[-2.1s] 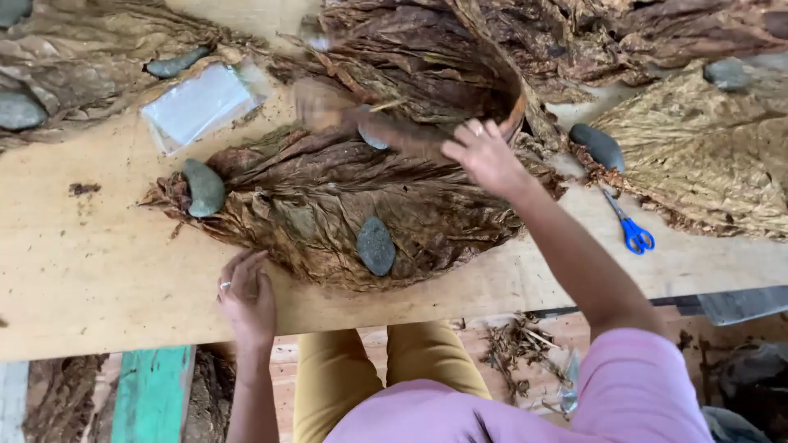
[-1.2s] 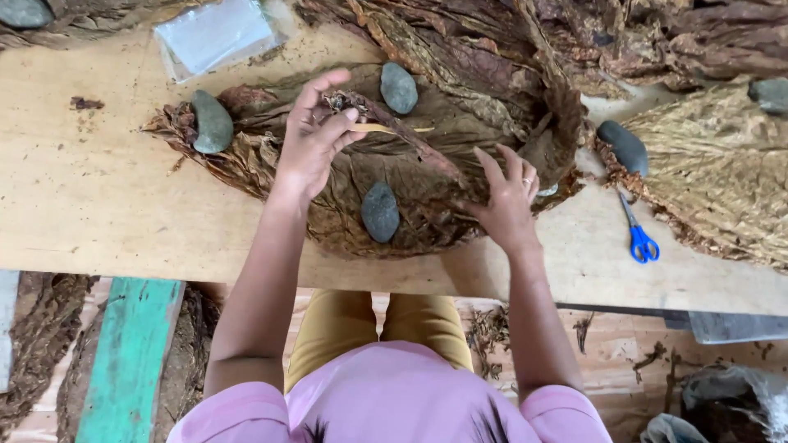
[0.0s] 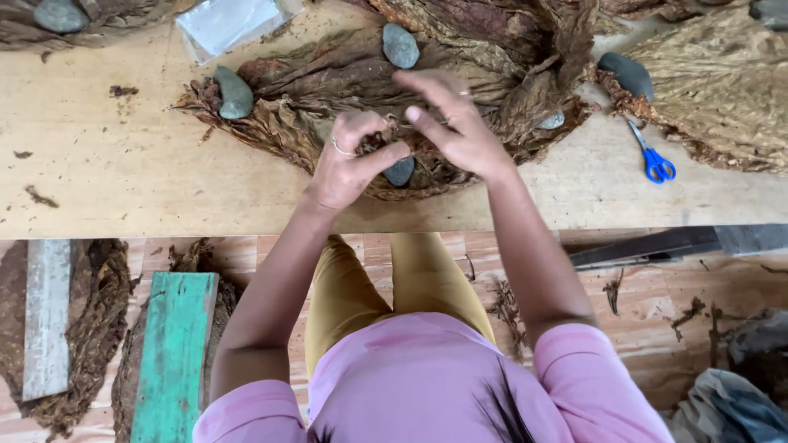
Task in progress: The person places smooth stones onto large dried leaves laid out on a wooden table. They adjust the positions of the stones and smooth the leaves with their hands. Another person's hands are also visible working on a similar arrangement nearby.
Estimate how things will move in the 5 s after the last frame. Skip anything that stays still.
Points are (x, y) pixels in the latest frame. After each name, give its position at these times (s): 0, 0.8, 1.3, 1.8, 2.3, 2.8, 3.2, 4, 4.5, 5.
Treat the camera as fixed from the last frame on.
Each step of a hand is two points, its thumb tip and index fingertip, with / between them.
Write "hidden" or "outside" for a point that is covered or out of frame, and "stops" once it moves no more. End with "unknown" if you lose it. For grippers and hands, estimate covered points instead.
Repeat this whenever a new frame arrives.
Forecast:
large dried tobacco leaf: (527, 105) (540, 93) (515, 109) (525, 110) (524, 112) (544, 114) (556, 115) (518, 150) (526, 147) (535, 143)
thin pale leaf stem: (396, 79) (396, 93) (419, 162) (435, 169) (436, 174) (455, 193) (390, 153) (442, 176) (443, 159) (450, 149)
left hand: (404, 146)/(397, 136) (376, 122)/(362, 99) (339, 128)/(333, 119) (359, 137)/(352, 109) (349, 144)/(353, 128) (362, 147)/(370, 135) (372, 152)/(362, 123) (370, 166)/(350, 149) (366, 172)/(355, 157) (376, 186)/(369, 169)
right hand: (411, 108)/(406, 93) (421, 105)/(407, 96) (382, 146)/(368, 133) (394, 149)/(380, 136) (394, 158)/(372, 140) (397, 179)/(378, 164) (393, 165)/(386, 156) (365, 176)/(365, 167) (373, 173)/(370, 177) (383, 180)/(387, 183)

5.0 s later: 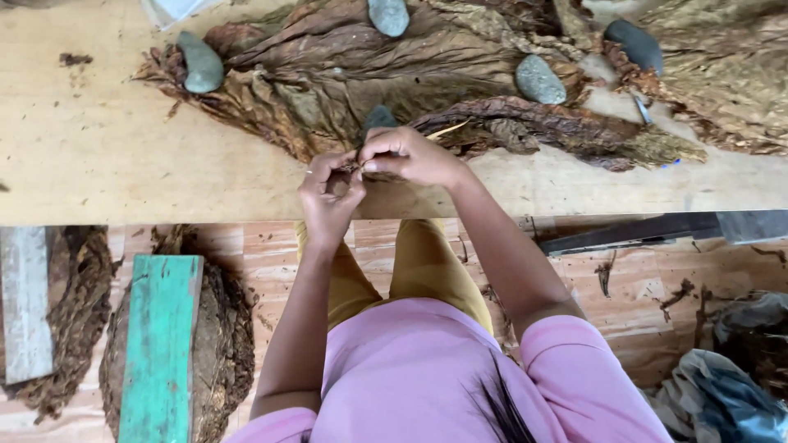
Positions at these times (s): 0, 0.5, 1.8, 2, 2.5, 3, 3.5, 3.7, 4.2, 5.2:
large dried tobacco leaf: (529, 126) (524, 127) (497, 142) (510, 134) (487, 126) (486, 138) outside (422, 8) (389, 82) (407, 80)
thin pale leaf stem: (437, 133) (438, 130) (728, 9) (763, 198) hidden hidden hidden hidden hidden hidden
left hand: (357, 172)/(348, 154) (346, 165)/(340, 165) (324, 149)/(331, 181) (301, 127)/(337, 160) (283, 109)/(298, 149) (352, 146)/(365, 119) outside (238, 11)/outside (324, 88)/(335, 76) (367, 80)/(371, 77)
right hand: (363, 167)/(368, 170) (360, 167)/(357, 169) (599, 16)/(601, 12) (643, 177)/(622, 176) (605, 191)/(612, 173) (623, 147)/(627, 148) outside (603, 29)/(591, 26) (421, 110)/(422, 86) (391, 115)/(392, 112)

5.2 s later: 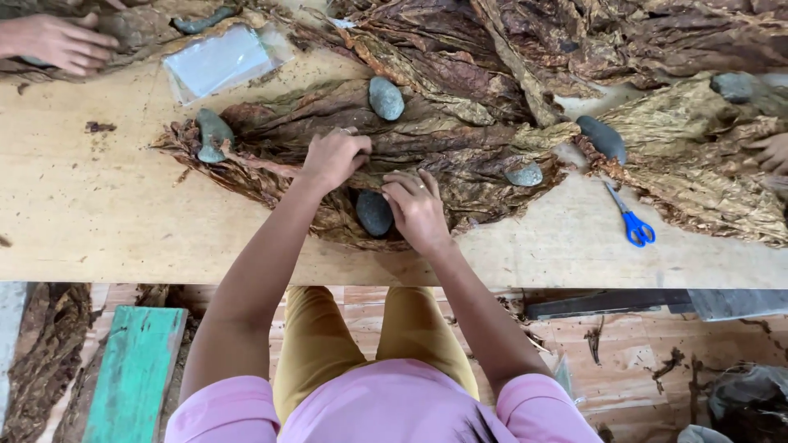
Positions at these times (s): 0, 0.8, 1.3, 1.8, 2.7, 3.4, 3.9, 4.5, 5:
large dried tobacco leaf: (400, 158) (413, 136) (398, 142) (398, 142) (420, 152) (403, 156) (405, 164) (415, 162) (387, 151)
elongated grey-green stone: (213, 135) (213, 135) (213, 135) (213, 135) (213, 135) (213, 135) (216, 144) (226, 98) (253, 131)
left hand: (364, 159)/(368, 156) (336, 86)/(330, 87) (271, 145)/(265, 136) (255, 178)/(257, 178) (262, 167)/(251, 171) (275, 205)/(253, 162) (279, 199)/(255, 162) (276, 202)/(264, 160) (251, 170)/(236, 122)
right hand: (384, 194)/(384, 191) (377, 224)/(377, 200) (306, 270)/(307, 296) unknown

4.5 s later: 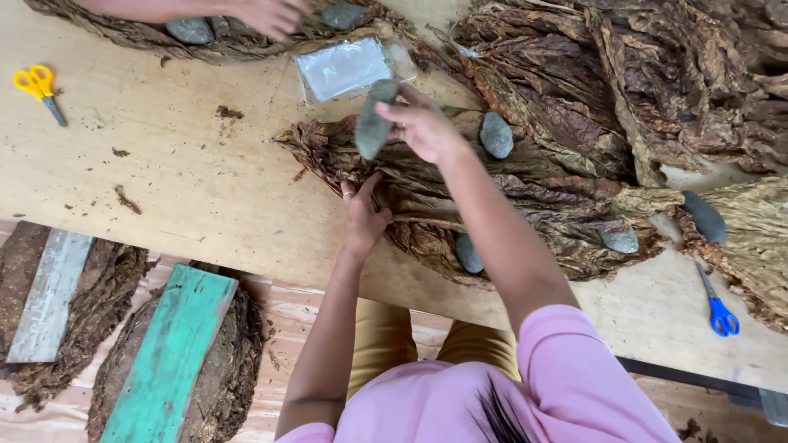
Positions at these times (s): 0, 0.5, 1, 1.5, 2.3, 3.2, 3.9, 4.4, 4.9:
large dried tobacco leaf: (517, 203) (502, 191) (497, 199) (495, 187) (488, 184) (471, 190) stops
elongated grey-green stone: (376, 118) (386, 150) (343, 139) (338, 149) stops
left hand: (382, 217)/(380, 174) (375, 187)/(374, 139) (333, 176)/(322, 122) (353, 180)/(331, 130) (435, 208)/(457, 181) (224, 305)/(204, 296) (426, 341)/(421, 341) unknown
right hand: (373, 114)/(373, 95) (377, 145)/(382, 131) (329, 132)/(350, 117) (327, 136)/(343, 114) (545, 229)/(553, 214) (552, 261)/(564, 236) (556, 257)/(570, 235) (557, 237)/(569, 214) (559, 250)/(569, 228)

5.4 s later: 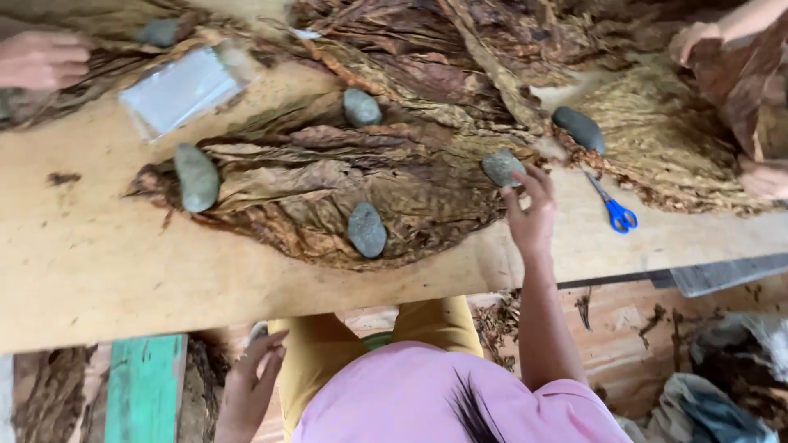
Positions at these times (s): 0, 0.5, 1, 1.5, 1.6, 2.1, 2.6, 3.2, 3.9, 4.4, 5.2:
large dried tobacco leaf: (351, 178) (359, 172) (364, 185) (369, 168) (370, 169) (361, 180) (363, 165) (364, 173) (363, 173) (357, 165) (339, 161)
oval blue-grey stone: (361, 107) (361, 107) (361, 107) (361, 107) (361, 107) (354, 107) (399, 76) (373, 140) (371, 124) (366, 98) (354, 91)
folded brown leaf with orange stem: (400, 92) (400, 92) (392, 94) outside (400, 5) (386, 19) stops
left hand: (285, 351)/(290, 332) (334, 229)/(350, 213) (361, 171)/(366, 151) (358, 141)/(358, 142) (354, 130)/(353, 131) (354, 131)/(350, 131) (348, 76)/(352, 80) (362, 86)/(366, 76) (357, 119)/(345, 113) (350, 90)/(349, 78) (257, 110)/(256, 105)
right hand: (506, 190)/(511, 173) (403, 183)/(400, 174) (380, 106)/(381, 102) (429, 43)/(423, 6) (433, 47)/(425, 14) (356, 114)/(353, 95) (393, 65)/(398, 38) (361, 153)/(373, 126) (357, 126)/(371, 100) (352, 99)/(371, 79) (341, 97)/(357, 77)

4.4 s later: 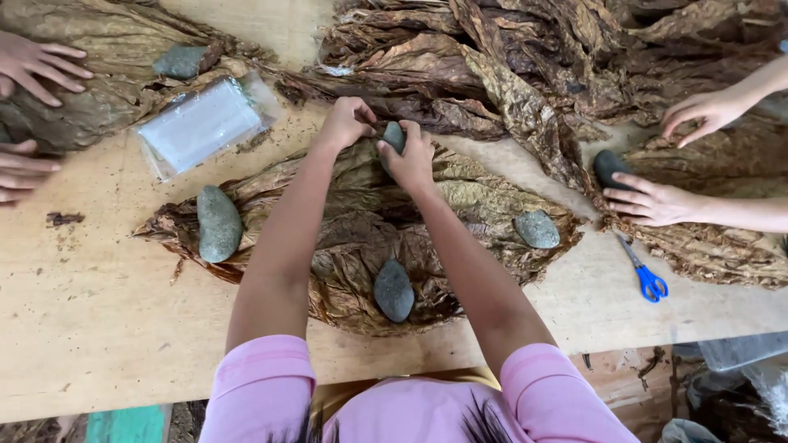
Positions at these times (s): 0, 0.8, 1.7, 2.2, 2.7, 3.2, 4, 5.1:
large dried tobacco leaf: (376, 207) (359, 206) (368, 205) (376, 204) (387, 200) (389, 202) (386, 208) (393, 217)
oval blue-grey stone: (393, 143) (379, 132) (388, 142) stops
left hand: (376, 132)/(376, 120) (278, 150)/(277, 145) (282, 130)/(290, 127) (338, 186)/(324, 151) (341, 188)/(324, 155) (345, 205)/(333, 162) (307, 285)/(317, 275) (365, 289)/(375, 279)
right hand: (380, 145)/(401, 125) (366, 138)/(384, 120) (314, 168)/(311, 138) (355, 154)/(347, 136) (405, 222)/(411, 201) (416, 226)/(413, 212) (438, 255)/(429, 257) (423, 293)/(424, 291)

